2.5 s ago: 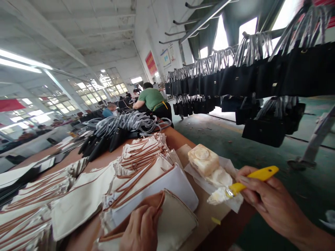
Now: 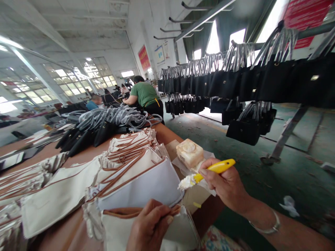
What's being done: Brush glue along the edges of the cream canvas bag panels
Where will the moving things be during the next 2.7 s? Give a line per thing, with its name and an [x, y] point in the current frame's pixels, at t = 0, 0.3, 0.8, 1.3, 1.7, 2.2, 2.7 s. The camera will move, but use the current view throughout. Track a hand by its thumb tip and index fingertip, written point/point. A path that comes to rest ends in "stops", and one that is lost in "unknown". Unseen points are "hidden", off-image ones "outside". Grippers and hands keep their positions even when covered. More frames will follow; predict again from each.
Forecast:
yellow-handled glue brush: [205, 174] [199, 189] [206, 176] [216, 169] [201, 180] [178, 179] [189, 178]
cream canvas bag panel: [147, 231] [150, 236] [150, 245] [127, 239] [140, 237] [147, 242] outside
left hand: [171, 215]/[175, 215] [172, 223]/[178, 221] [158, 236]/[162, 235] [110, 221]/[109, 228] [146, 193]/[143, 193] [160, 206]/[162, 202] [167, 220]/[167, 222]
right hand: [202, 170]/[201, 176] [198, 179]/[199, 183] [206, 168]/[208, 172] [219, 160]/[223, 166] [202, 172]/[205, 176] [177, 173]/[178, 177] [186, 175]/[185, 180]

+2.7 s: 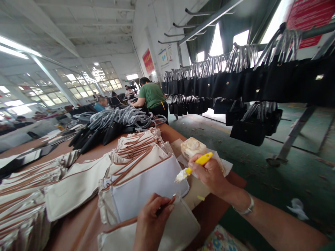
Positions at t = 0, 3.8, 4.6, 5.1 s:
yellow-handled glue brush: [193, 167] [199, 157] [214, 153] [223, 153]
cream and white canvas bag panel: [148, 186] [147, 176] [160, 181] [160, 185]
left hand: [174, 205]/[173, 207] [139, 159]/[137, 160] [164, 169]/[165, 167] [159, 177]/[164, 171]
right hand: [190, 165]/[190, 170] [199, 151]/[200, 155] [216, 147]/[215, 151] [224, 147]/[222, 151]

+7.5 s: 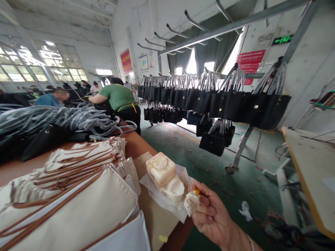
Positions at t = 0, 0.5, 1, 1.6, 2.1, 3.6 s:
yellow-handled glue brush: [194, 197] [206, 185] [199, 190] [203, 189] [188, 184] [170, 224]
cream and white canvas bag panel: [120, 238] [120, 238] outside outside outside outside
right hand: [198, 183]/[197, 191] [208, 176]/[206, 182] [203, 180]/[202, 186] [207, 180]/[206, 185] [186, 185]/[185, 188] [169, 211]/[171, 219]

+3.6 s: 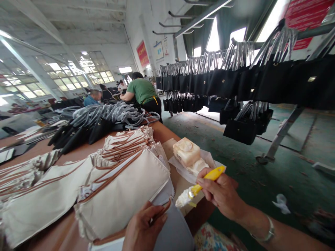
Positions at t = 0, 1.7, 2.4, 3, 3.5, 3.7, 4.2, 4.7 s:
yellow-handled glue brush: [199, 187] [205, 192] [207, 155] [195, 164] [182, 167] [177, 166] [168, 168] [180, 163]
cream and white canvas bag panel: [147, 236] hidden hidden [115, 225] [115, 223] [116, 220] [123, 221] [122, 227]
right hand: [198, 178]/[199, 184] [199, 187]/[201, 189] [211, 146]/[211, 151] [199, 155]/[200, 161] [185, 159]/[186, 165] [177, 159]/[178, 165] [169, 163]/[169, 168] [177, 159]/[178, 164]

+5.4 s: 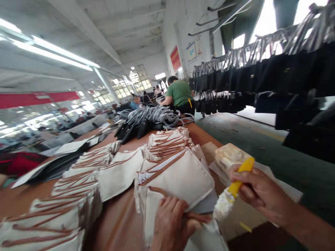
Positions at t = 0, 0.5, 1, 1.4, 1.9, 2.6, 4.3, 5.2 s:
yellow-handled glue brush: [235, 187] [240, 182] [245, 178] [258, 182] [244, 167] [260, 169] [291, 175] [229, 186]
cream and white canvas bag panel: [181, 227] [101, 198] [110, 178] stops
cream and white canvas bag panel: [181, 181] [181, 181] [174, 179] [180, 182] [195, 195] [196, 212] [191, 227] [200, 227]
left hand: [199, 225]/[188, 217] [105, 162]/[104, 171] [170, 155]/[169, 153] [184, 158]/[181, 157] [203, 176]/[205, 179] [218, 209]/[223, 207] [171, 216]/[168, 222] [203, 208]/[200, 213]

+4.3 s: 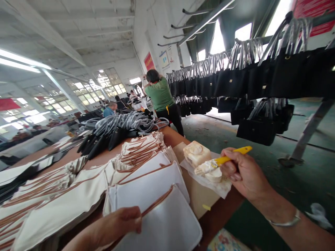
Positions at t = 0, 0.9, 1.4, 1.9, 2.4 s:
yellow-handled glue brush: [222, 160] [190, 179] [192, 176] [211, 169] [218, 170]
cream and white canvas bag panel: [160, 227] [170, 224] [174, 229] hidden hidden
left hand: [141, 223]/[139, 231] [173, 206]/[170, 211] [177, 212]/[174, 216] unknown
right hand: [226, 153]/[227, 159] [190, 170]/[192, 173] [192, 170]/[193, 176] [211, 163]/[211, 166] [217, 163]/[218, 167]

